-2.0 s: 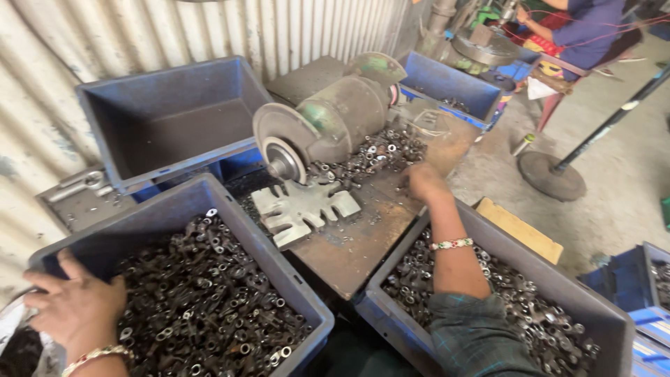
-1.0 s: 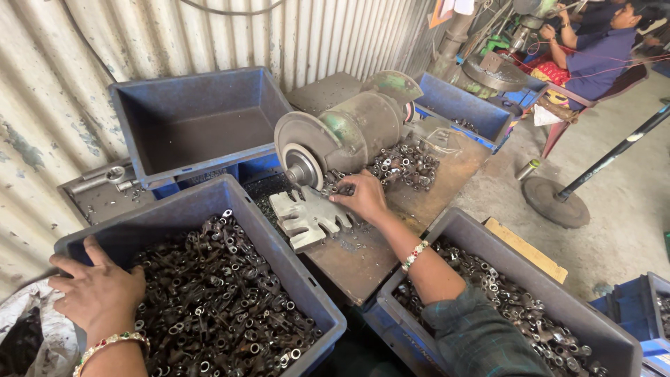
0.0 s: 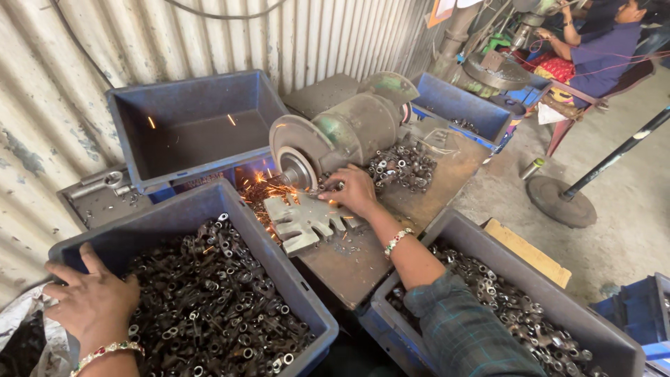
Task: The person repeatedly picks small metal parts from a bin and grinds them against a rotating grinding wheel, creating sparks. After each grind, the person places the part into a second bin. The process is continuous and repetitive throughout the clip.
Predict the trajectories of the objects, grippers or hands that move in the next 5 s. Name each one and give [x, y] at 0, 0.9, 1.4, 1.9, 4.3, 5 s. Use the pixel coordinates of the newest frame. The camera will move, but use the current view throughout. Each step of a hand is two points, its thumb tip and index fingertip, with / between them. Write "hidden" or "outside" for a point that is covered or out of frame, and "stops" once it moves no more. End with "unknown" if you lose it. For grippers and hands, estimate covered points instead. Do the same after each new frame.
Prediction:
small metal rocker arm: hidden hidden hidden hidden [361, 187] [329, 193]
right hand: [323, 199]/[330, 186] [320, 200]/[331, 189] [317, 204]/[329, 189] [343, 194]/[341, 195] [353, 201]/[358, 183] [322, 206]/[331, 191]

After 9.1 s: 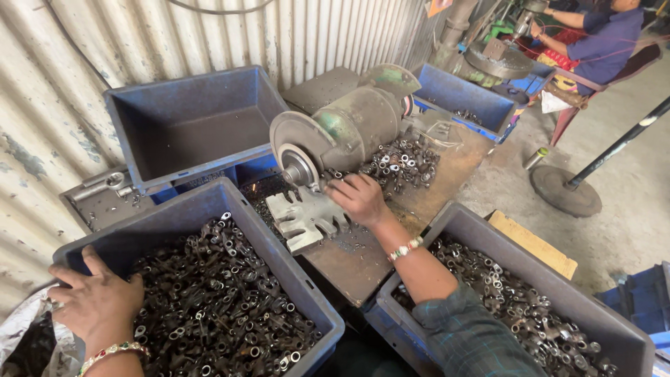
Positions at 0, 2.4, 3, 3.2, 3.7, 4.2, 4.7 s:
small metal rocker arm: hidden [336, 207] [330, 189] [325, 188] stops
left hand: [141, 276]/[83, 247] [131, 277]/[67, 245] [137, 279]/[79, 249] stops
right hand: [331, 192]/[329, 187] [334, 222]/[337, 203] [325, 201]/[333, 188] [321, 199]/[329, 185] [321, 197]/[330, 184] [334, 193]/[333, 185] [322, 197]/[330, 184]

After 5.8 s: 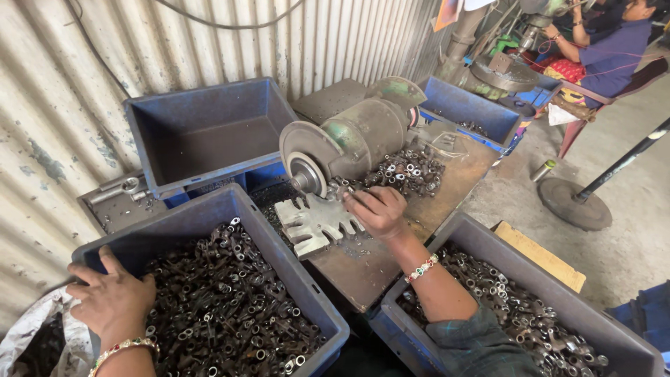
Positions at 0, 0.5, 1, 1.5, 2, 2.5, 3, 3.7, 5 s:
small metal rocker arm: [347, 194] [369, 191] hidden hidden hidden hidden hidden hidden hidden
small metal rocker arm: hidden hidden hidden [371, 189] [347, 208] [341, 196] [338, 192] stops
right hand: [346, 199]/[347, 197] [376, 202]/[383, 191] [375, 193]/[368, 177] [364, 193]/[369, 176] [342, 214]/[349, 194] [336, 208]/[345, 192] [333, 202]/[338, 187] [329, 200]/[337, 188] [342, 198]/[336, 193]

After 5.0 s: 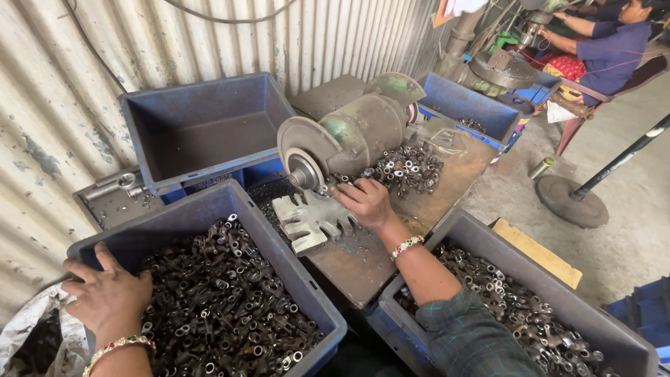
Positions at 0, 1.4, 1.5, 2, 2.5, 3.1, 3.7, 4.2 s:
small metal rocker arm: hidden hidden hidden hidden [369, 195] [356, 194] [338, 195] [332, 192]
right hand: [339, 194]/[333, 189] [340, 193]/[343, 192] [335, 188]/[338, 184] [397, 183]/[402, 172] [367, 205]/[371, 197] [348, 202]/[349, 189] [331, 204]/[340, 190] [331, 199]/[335, 186]

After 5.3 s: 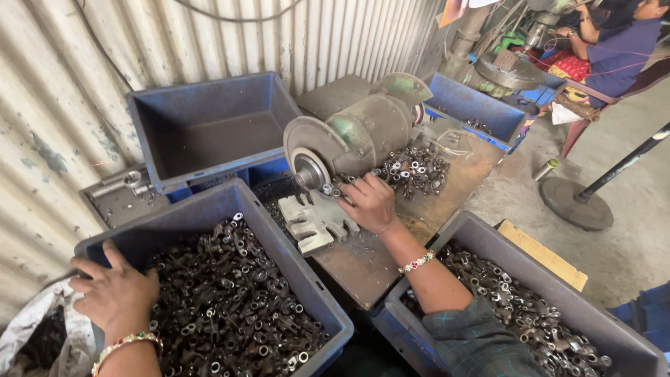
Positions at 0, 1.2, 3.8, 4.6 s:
small metal rocker arm: hidden hidden [345, 203] [341, 188]
right hand: [336, 197]/[340, 185] [339, 198]/[347, 191] [336, 218]/[345, 199] [334, 202]/[342, 188]

